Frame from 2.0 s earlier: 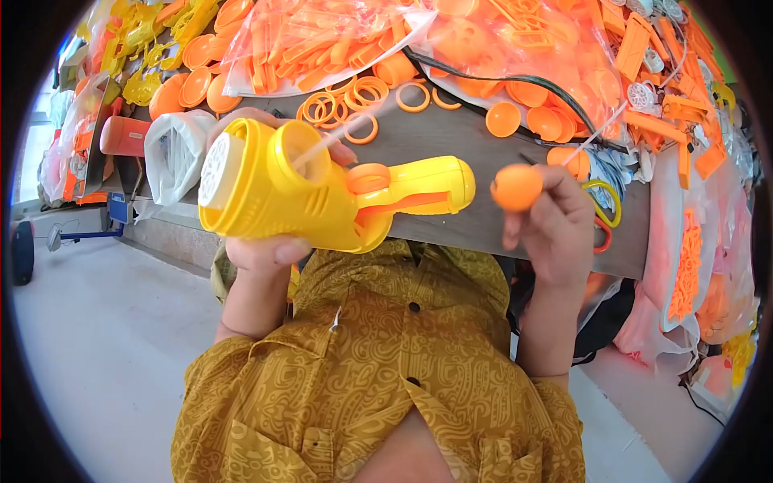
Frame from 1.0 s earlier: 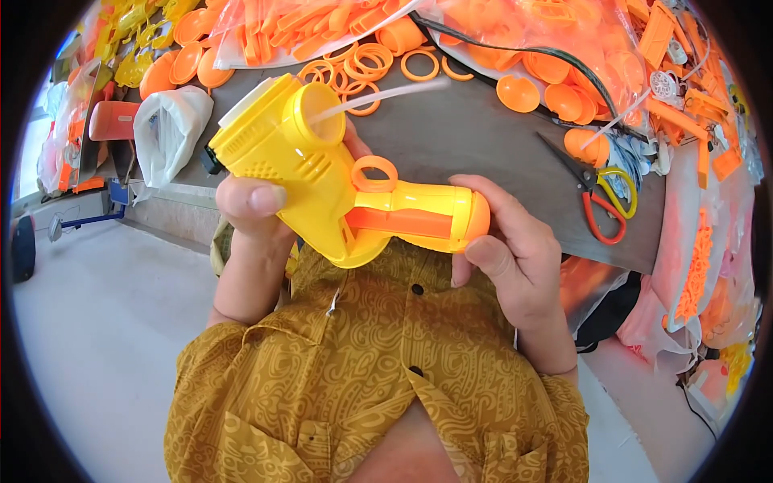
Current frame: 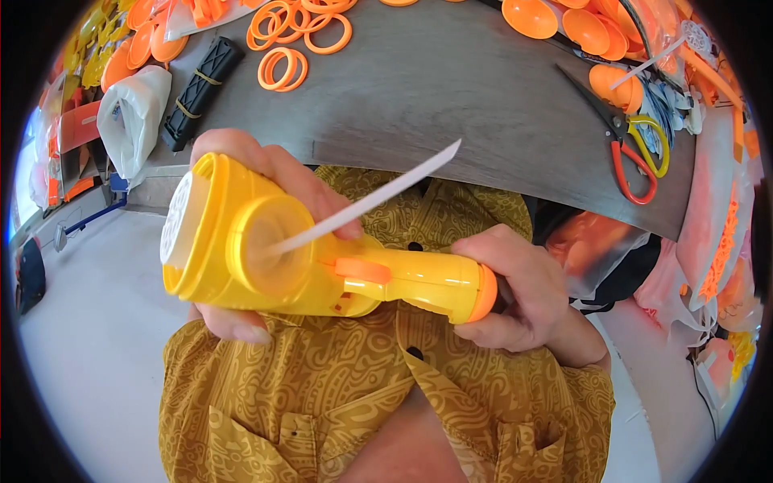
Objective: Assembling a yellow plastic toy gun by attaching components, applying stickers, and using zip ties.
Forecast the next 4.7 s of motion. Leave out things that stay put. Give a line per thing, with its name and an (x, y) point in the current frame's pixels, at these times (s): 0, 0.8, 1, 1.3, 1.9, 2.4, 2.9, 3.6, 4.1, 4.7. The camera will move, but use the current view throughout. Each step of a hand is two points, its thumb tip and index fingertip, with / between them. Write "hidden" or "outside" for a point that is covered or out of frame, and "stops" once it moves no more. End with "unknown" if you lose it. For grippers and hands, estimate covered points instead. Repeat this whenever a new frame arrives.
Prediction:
yellow toy gun: (302, 263) (307, 222) (309, 224) (309, 242) (317, 199) (300, 159) (333, 174) (361, 171) (393, 173) (381, 180)
small orange dome cap: (484, 293) (472, 265) (473, 271) (468, 300) (482, 221) (451, 180) (451, 204) (476, 244) hidden hidden
thin orange ring: outside outside outside outside outside outside outside (506, 90) (434, 143) (456, 190)
left hand: (267, 361)/(258, 163) (253, 239)/(302, 129) (254, 244)/(302, 132) (270, 327)/(298, 148) (311, 261)/(278, 98) (248, 198)/(279, 72) (284, 205)/(285, 94) (307, 197)/(355, 88) (398, 207)/(393, 96) (412, 257)/(380, 125)
right hand: (450, 337)/(461, 244) (453, 322)/(450, 224) (456, 325)/(451, 232) (446, 347)/(451, 261) (467, 248)/(460, 192) (520, 144)/(524, 78) (429, 35)/(432, 22) (534, 107)/(514, 46) (450, 175)/(457, 98) (453, 207)/(474, 140)

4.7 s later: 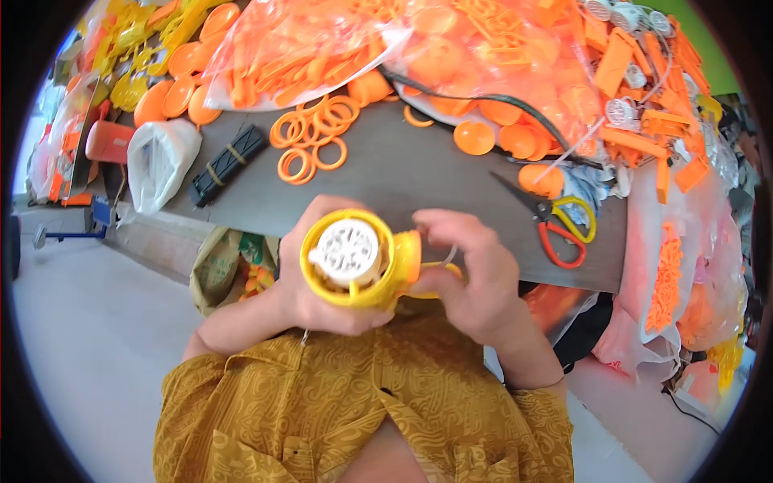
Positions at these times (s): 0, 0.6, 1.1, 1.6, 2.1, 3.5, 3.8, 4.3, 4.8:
yellow toy gun: (356, 263) (362, 246) (351, 237) (389, 219) (347, 160) (375, 157) stops
small orange dome cap: hidden (446, 288) (443, 280) (399, 272) (293, 206) hidden hidden hidden hidden
thin orange ring: (412, 257) (421, 229) (382, 192) (457, 191) (391, 130) hidden hidden hidden hidden
white plastic bag of orange rings: hidden (665, 359) (665, 359) (653, 346) (653, 346) (651, 344) (645, 335) stops
left hand: (382, 315)/(365, 219) (382, 289)/(381, 193) (352, 237)/(368, 175) (376, 199)/(401, 146) (333, 103)/(329, 68) (629, 314)/(632, 296) (619, 319)/(622, 296) (615, 315)/(636, 287) (614, 322)/(641, 299)
right hand: (412, 278)/(426, 231) (432, 253)/(449, 228) (539, 155)/(545, 143) (664, 367)/(662, 367) (661, 358)/(662, 368) (648, 348)/(641, 346) (646, 332)/(639, 337) (643, 314)/(641, 310) (641, 328)/(638, 318)

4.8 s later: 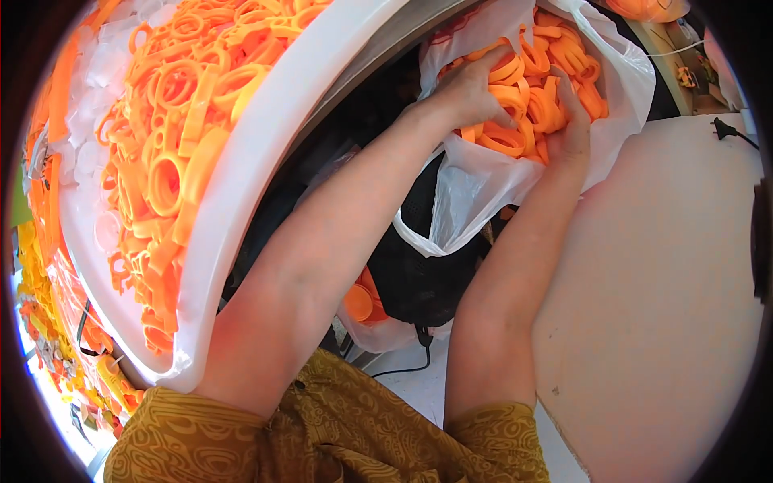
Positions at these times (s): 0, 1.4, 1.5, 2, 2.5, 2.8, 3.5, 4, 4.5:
handful of wide orange rings: (527, 99) hidden hidden (64, 164) (83, 153) stops

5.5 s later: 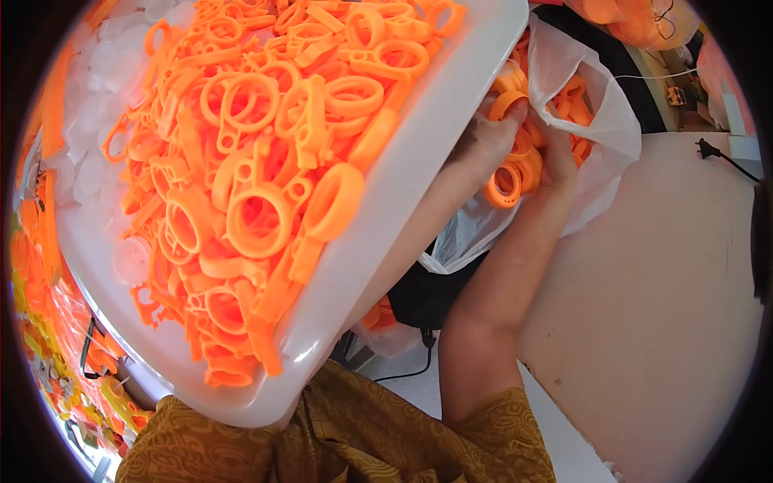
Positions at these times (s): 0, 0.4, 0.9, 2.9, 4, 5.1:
yellow toy gun: (121, 405) (121, 405) (121, 405) (121, 405) (121, 405) (141, 427)
small orange dome cap: (156, 423) (156, 423) (156, 423) (156, 423) (156, 423) (199, 434)
thin orange ring: (119, 385) (119, 385) (119, 385) (119, 385) hidden (139, 410)
handful of wide orange rings: (516, 145) (572, 133) hidden (53, 210) stops
wide orange nozzle ring: hidden hidden hidden hidden (103, 429) (109, 394)
left hand: (521, 104)/(513, 98) (596, 121)/(584, 107) unknown
right hand: (536, 102)/(531, 89) (604, 118)/(599, 95) unknown

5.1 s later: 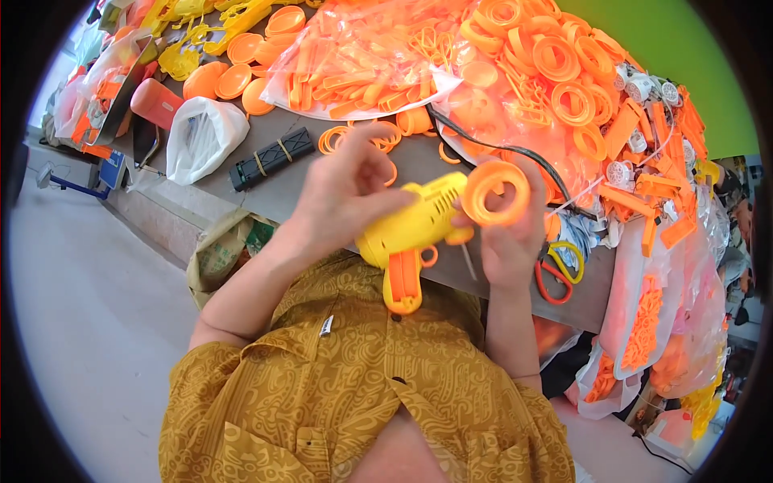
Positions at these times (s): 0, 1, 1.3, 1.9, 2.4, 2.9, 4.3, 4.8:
yellow toy gun: (413, 227) (421, 234) (429, 243) (423, 271) (401, 289) (396, 289) (456, 227) (431, 238)
small orange dome cap: (405, 308) (436, 318) (434, 321) hidden hidden hidden (380, 290) (370, 301)
thin orange ring: (459, 235) (467, 247) (477, 271) (473, 297) hidden hidden (486, 269) (465, 273)
wide orange nozzle ring: (496, 193) (472, 200) (476, 208) (465, 245) (428, 269) (412, 260) hidden hidden
left hand: (404, 186)/(388, 131) (430, 266)/(438, 184) (433, 282)/(454, 193) (422, 306)/(459, 221) (428, 304)/(439, 228) (411, 318)/(424, 242) (293, 105)/(284, 70) (276, 105)/(271, 79)
right hand: (470, 225)/(502, 156) (450, 238)/(453, 169) (477, 259)/(458, 163) (483, 298)/(444, 233) (436, 296)/(401, 238) (413, 298)/(431, 261) (536, 226)/(504, 200) (507, 227)/(484, 201)

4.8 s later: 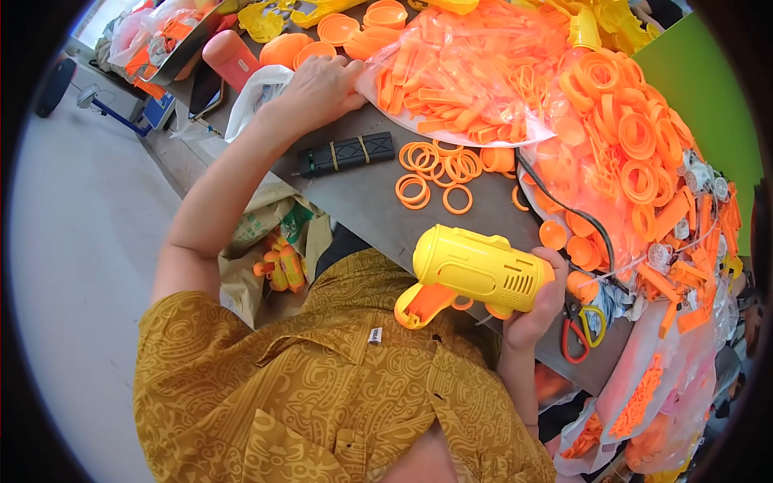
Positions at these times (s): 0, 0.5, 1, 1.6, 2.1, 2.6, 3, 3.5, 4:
yellow toy gun: (477, 272) (508, 250) (464, 307) (455, 321) (496, 258) (490, 258) (491, 269) (485, 277) (482, 273)
small orange dome cap: (403, 318) (407, 283) hidden hidden (412, 291) (411, 295) (416, 303) (423, 328) (426, 330)
thin orange ring: (498, 312) (514, 299) hidden hidden (508, 301) (504, 298) (506, 308) stops
wide orange nozzle ring: hidden hidden (544, 337) (533, 364) (550, 316) (559, 282) (562, 286) (539, 279) hidden
large orange dome cap: hidden (421, 155) (400, 282) (396, 298) (449, 230) (440, 229) (425, 248) hidden hidden
small orange trim piece: hidden hidden hidden hidden hidden hidden (518, 230) (488, 247) hidden
left hand: (357, 97)/(358, 68) (417, 173)/(434, 122) (436, 256)/(473, 250) (472, 209)/(503, 247) (452, 114)/(469, 116) (448, 115)/(462, 113) (504, 233)/(522, 215) (476, 267)/(500, 231) (463, 296)/(505, 233)
right hand: (556, 284)/(539, 252) (585, 279)/(563, 247) (526, 353)/(544, 299) (508, 374)/(534, 318) (563, 274)/(555, 246) (559, 271)/(549, 243) (558, 279)/(555, 249) (544, 266)/(537, 250) (546, 259)/(536, 248)

